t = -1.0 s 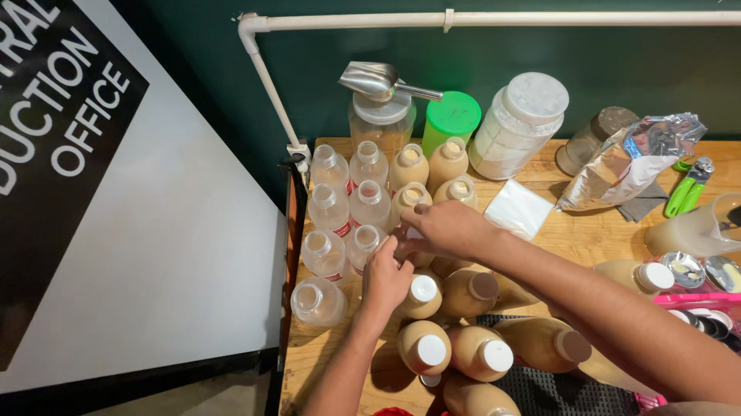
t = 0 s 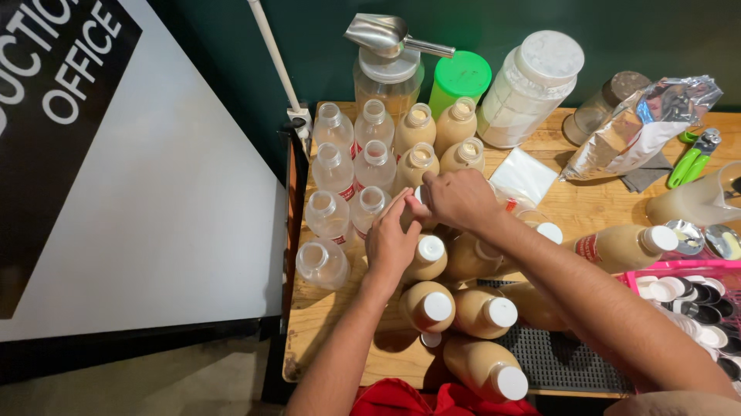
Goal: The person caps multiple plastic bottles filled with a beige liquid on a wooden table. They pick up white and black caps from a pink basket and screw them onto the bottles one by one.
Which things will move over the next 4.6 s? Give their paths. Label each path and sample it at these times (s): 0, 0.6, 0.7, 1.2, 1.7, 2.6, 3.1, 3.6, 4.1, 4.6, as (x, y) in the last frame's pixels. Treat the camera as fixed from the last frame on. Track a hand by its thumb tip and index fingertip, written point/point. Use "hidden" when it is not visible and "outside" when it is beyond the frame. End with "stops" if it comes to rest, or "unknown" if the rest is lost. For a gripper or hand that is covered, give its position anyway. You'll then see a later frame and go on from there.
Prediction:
white bottle cap: (423, 196) (426, 181) (426, 181) (426, 181) (426, 181) hidden hidden hidden hidden hidden
white bottle cap: (431, 339) (431, 339) (434, 332) (401, 377) (476, 273) (479, 183) (478, 188) (476, 189) hidden hidden
left hand: (415, 221)/(411, 187) (387, 312)/(387, 299) (394, 331)/(395, 322) (407, 382)/(417, 356) (472, 280)/(468, 264) (462, 201)/(462, 186) (454, 196)/(455, 189) (465, 201)/(457, 190) (462, 183)/(458, 187) (458, 189)/(460, 188)
right hand: (425, 203)/(439, 188) (403, 376)/(410, 346) (413, 364)/(421, 329) (409, 386)/(407, 375) (476, 295)/(478, 258) (482, 200)/(480, 182) (482, 195)/(469, 184) (471, 195)/(477, 176) (464, 185)/(477, 173) (464, 178)/(481, 169)

